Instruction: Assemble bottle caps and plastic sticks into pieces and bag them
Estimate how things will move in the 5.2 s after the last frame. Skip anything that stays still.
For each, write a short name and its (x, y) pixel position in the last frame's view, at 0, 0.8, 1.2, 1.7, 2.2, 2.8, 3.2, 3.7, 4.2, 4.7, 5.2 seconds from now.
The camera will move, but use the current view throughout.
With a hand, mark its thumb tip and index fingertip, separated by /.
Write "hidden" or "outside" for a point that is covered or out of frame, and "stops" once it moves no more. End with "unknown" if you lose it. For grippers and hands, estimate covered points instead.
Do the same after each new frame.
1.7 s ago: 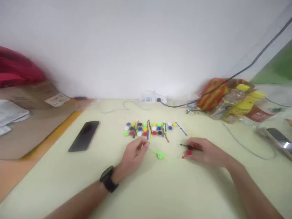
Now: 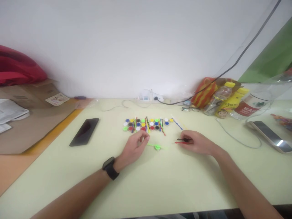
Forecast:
green cap-and-stick spinner: (157, 147) (157, 147) (157, 147) (159, 154) (160, 153) (175, 144) (197, 135) (202, 133) stops
black cap-and-stick spinner: (186, 140) (184, 141) (182, 141) (172, 143) (163, 150) hidden hidden hidden (209, 136) stops
red cap-and-stick spinner: (184, 143) (181, 144) (179, 144) (169, 148) (166, 156) hidden hidden hidden hidden (212, 141) (212, 141)
left hand: (148, 137)/(149, 140) (149, 139)/(150, 139) (151, 143)/(152, 139) (157, 157)/(162, 151) (158, 155)/(161, 142) (155, 154)/(159, 142) (155, 154)/(159, 145) stops
right hand: (182, 145)/(186, 143) (180, 146)/(185, 144) (178, 146)/(181, 143) (169, 149)/(170, 145) (157, 158)/(156, 149) (179, 149)/(178, 148) (200, 139)/(200, 138) (197, 130)/(197, 130) (187, 124)/(185, 127) (180, 124)/(176, 124) (181, 126)/(176, 125)

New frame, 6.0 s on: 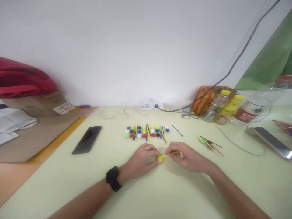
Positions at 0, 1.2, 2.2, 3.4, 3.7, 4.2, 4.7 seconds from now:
yellow plastic stick: (168, 155) (160, 157) (163, 157) (161, 161) stops
left hand: (160, 162)/(162, 160) (154, 158)/(155, 159) (159, 170)/(162, 164) (149, 147)/(149, 148) stops
right hand: (171, 155)/(168, 159) (166, 157)/(164, 155) (164, 158)/(164, 158) (181, 138)/(179, 131) (179, 139)/(177, 133) (182, 138)/(180, 139) (184, 137)/(180, 136)

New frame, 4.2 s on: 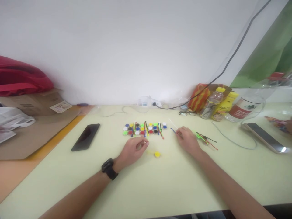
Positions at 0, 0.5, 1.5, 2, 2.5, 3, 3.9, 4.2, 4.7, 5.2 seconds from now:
yellow cap: (157, 155) (157, 155) (157, 155) (157, 155) (157, 155) (157, 155) (157, 155) (157, 155) (174, 148) hidden
yellow plastic stick: (156, 154) (156, 154) (156, 154) (156, 154) (156, 154) (156, 154) (156, 154) (156, 154) (170, 147) hidden
blue cap: (165, 127) (165, 127) (165, 127) (167, 128) (170, 132) (172, 142) (156, 144) (156, 144) (152, 146) (155, 151)
blue plastic stick: (175, 131) (175, 128) (171, 129) (173, 129) (176, 131) (178, 139) (164, 142) (157, 142) (167, 142) (185, 131)
left hand: (147, 143)/(147, 146) (147, 144)/(147, 146) (148, 144)/(147, 147) (148, 144)/(148, 147) (148, 144)/(147, 147) (148, 144)/(148, 147) (148, 145)/(152, 142) (148, 146)/(157, 144) (148, 148)/(155, 146) (154, 153)/(158, 150)
right hand: (178, 135)/(177, 136) (180, 133)/(177, 133) (175, 135)/(171, 133) (176, 134)/(173, 134) (177, 131)/(181, 137) (178, 131)/(186, 141) (168, 144)/(168, 148) (162, 150)/(160, 148) (173, 148)/(172, 151) (188, 137)/(190, 139)

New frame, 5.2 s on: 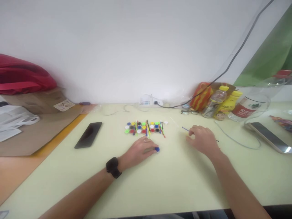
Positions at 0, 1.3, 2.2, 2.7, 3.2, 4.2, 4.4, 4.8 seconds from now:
blue plastic stick: (187, 130) (159, 147) (160, 147) (161, 148) (159, 148) stops
left hand: (155, 151)/(159, 148) (153, 148)/(155, 148) (153, 149)/(161, 150) (154, 154)/(160, 153) (151, 145)/(156, 137) (148, 140)/(150, 139) stops
right hand: (189, 136)/(192, 138) (161, 146)/(162, 146) (162, 147)/(164, 148) (163, 149)/(164, 150) (171, 134)/(182, 147) (172, 137)/(178, 146) (176, 137)/(181, 143) (180, 135)/(186, 142)

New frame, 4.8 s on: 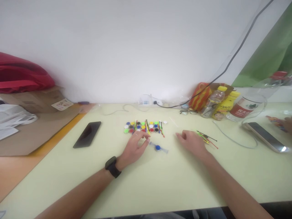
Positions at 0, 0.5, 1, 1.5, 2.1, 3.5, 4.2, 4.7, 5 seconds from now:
blue cap: (158, 147) (158, 147) (158, 147) (158, 147) (158, 147) (158, 147) (163, 158) stops
blue plastic stick: (158, 147) (158, 147) (158, 147) (158, 147) (158, 147) (158, 147) (163, 157) (164, 157) (160, 155)
white cap: (165, 122) (165, 122) (165, 122) (165, 122) (165, 122) (167, 124) (170, 142) (153, 143) (154, 145)
white plastic stick: (174, 122) (174, 122) (173, 123) (175, 125) (179, 127) (172, 126) (176, 139) (159, 142) (153, 144)
left hand: (148, 139)/(149, 139) (148, 139)/(149, 139) (148, 139)/(149, 139) (148, 139)/(149, 139) (148, 139)/(150, 139) (148, 140)/(150, 140) (160, 169)/(167, 157) (151, 145)/(154, 143) (151, 145)/(151, 145)
right hand: (179, 135)/(185, 142) (176, 135)/(175, 130) (176, 134)/(175, 127) (176, 135)/(174, 129) (182, 128)/(178, 128) (177, 132)/(173, 131) (182, 135)/(185, 141) (167, 144)/(166, 150) (163, 158)/(159, 150)

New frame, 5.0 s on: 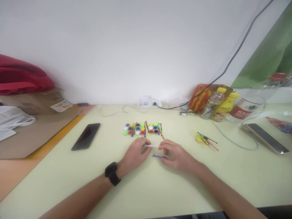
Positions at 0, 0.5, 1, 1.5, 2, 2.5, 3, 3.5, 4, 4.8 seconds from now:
blue cap: (163, 158) (178, 148) (192, 139) stops
blue plastic stick: (160, 157) (187, 134) (192, 139) stops
white cap: (153, 147) (154, 151) (155, 151) stops
white plastic stick: (153, 146) (151, 147) (158, 140) (156, 149) (159, 150) (158, 151) (158, 153) (158, 153) (158, 153) (155, 151)
left hand: (151, 147)/(151, 147) (153, 149)/(154, 147) (156, 152)/(150, 148) (154, 151)/(155, 153) (155, 154)/(159, 154) (155, 155)/(156, 145) (150, 145)/(151, 141) (151, 145)/(152, 143) (152, 147)/(153, 144) (157, 153)/(160, 151)
right hand: (163, 160)/(158, 152) (190, 135)/(187, 131) (167, 141)/(166, 142) (162, 150)/(163, 149) (162, 150)/(164, 149) (166, 143)/(164, 141) (170, 136)/(176, 148) (167, 143)/(168, 137) (168, 143)/(167, 150) (159, 150)/(158, 152)

